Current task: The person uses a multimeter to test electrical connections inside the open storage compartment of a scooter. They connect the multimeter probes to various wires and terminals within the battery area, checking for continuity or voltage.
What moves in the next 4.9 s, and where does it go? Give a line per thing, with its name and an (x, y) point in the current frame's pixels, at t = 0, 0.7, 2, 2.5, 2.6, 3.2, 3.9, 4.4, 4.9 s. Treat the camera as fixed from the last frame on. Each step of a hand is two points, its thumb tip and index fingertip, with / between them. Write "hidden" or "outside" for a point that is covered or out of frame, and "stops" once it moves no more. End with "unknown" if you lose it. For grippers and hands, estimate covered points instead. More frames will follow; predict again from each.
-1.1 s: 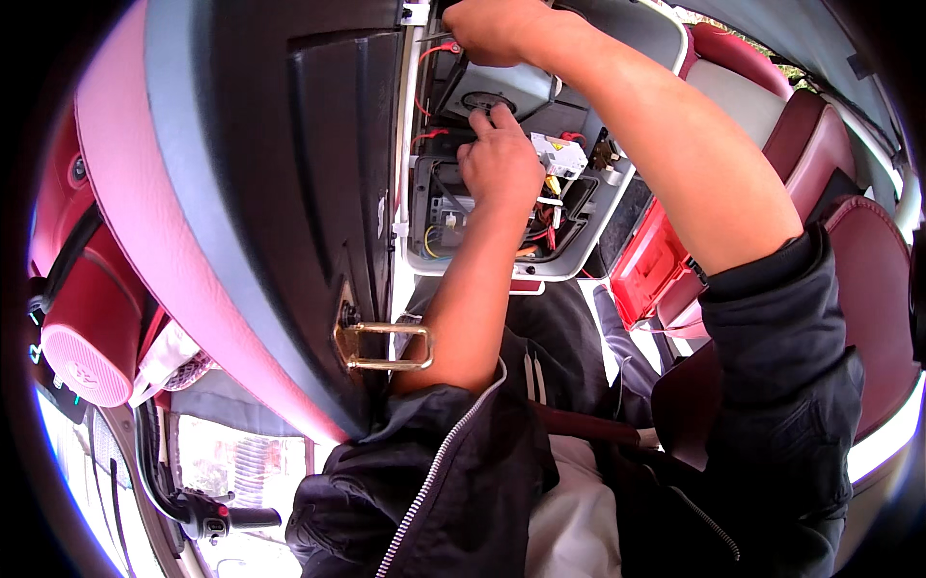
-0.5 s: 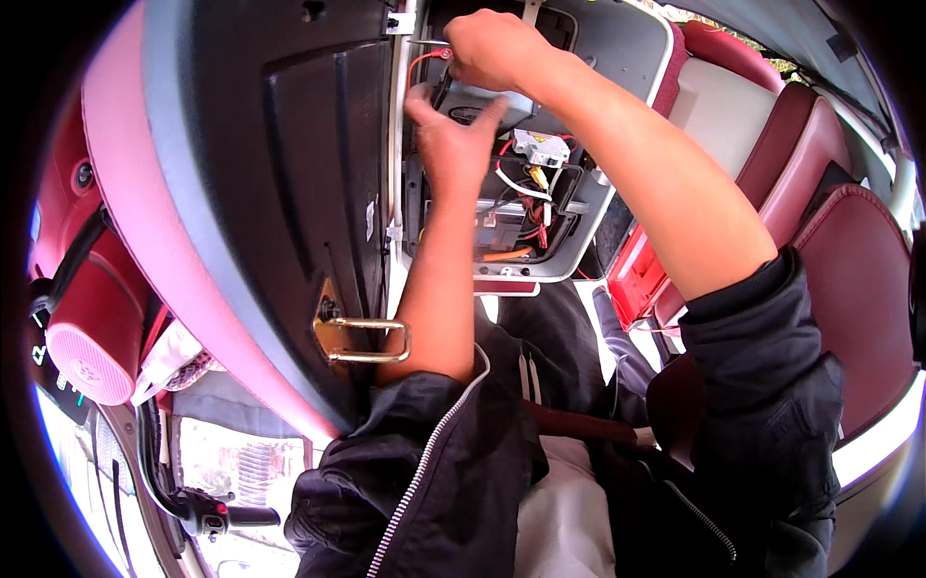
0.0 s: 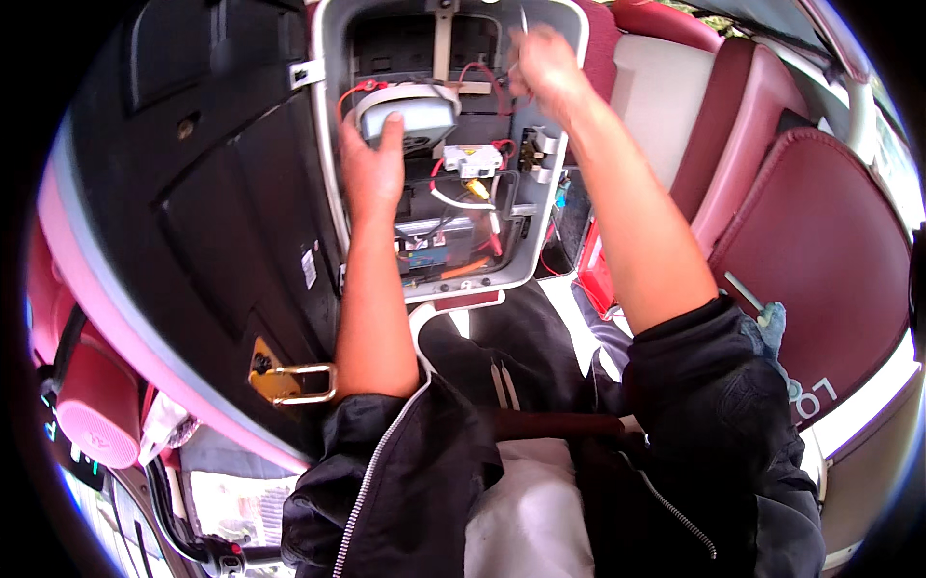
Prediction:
grey battery tester with handle: (408, 118) (395, 127) (399, 114) (398, 113) (398, 113) (395, 112) (408, 110) (480, 84) hidden
test probe with red lead: (525, 32) (521, 156) (505, 111) (502, 113) (504, 112) (498, 115) (460, 79) (713, 277) (822, 496)
right hand: (496, 47)/(490, 55) (485, 154)/(500, 152) (512, 131)/(510, 125) (512, 133)/(503, 127) (511, 134)/(504, 128) (509, 131)/(502, 127) (447, 136)/(449, 89) (522, 125)/(538, 109) (845, 524)/(845, 512)

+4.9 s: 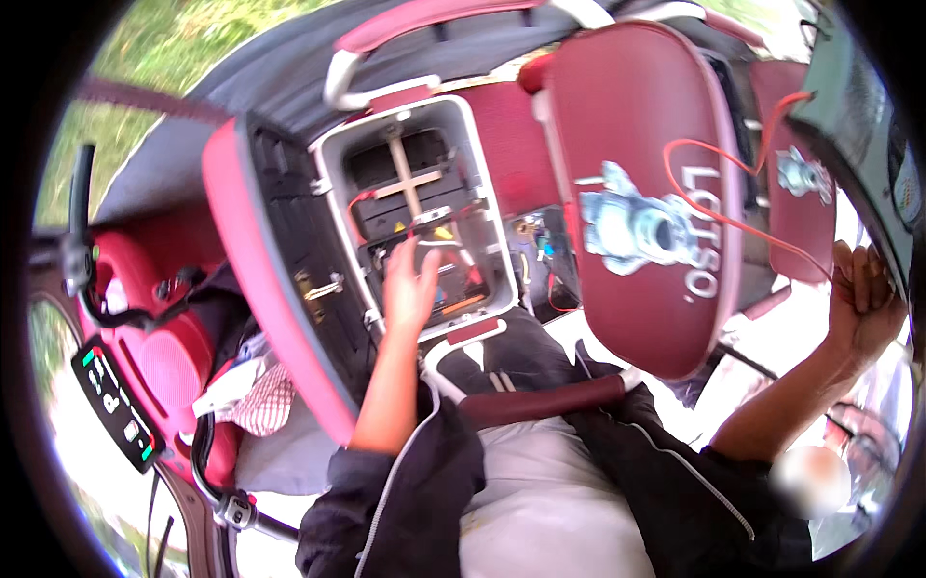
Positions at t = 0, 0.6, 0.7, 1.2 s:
grey battery tester with handle: (865, 130) (786, 196) (763, 197) (658, 177)
test probe with red lead: (836, 282) (744, 233) (728, 235) hidden
left hand: (426, 257)/(406, 241) (274, 257)/(227, 247) (270, 259)/(225, 249) (263, 263)/(219, 256)
right hand: (897, 276)/(882, 266) (780, 240)/(775, 240) (760, 235)/(755, 237) (659, 212)/(655, 219)

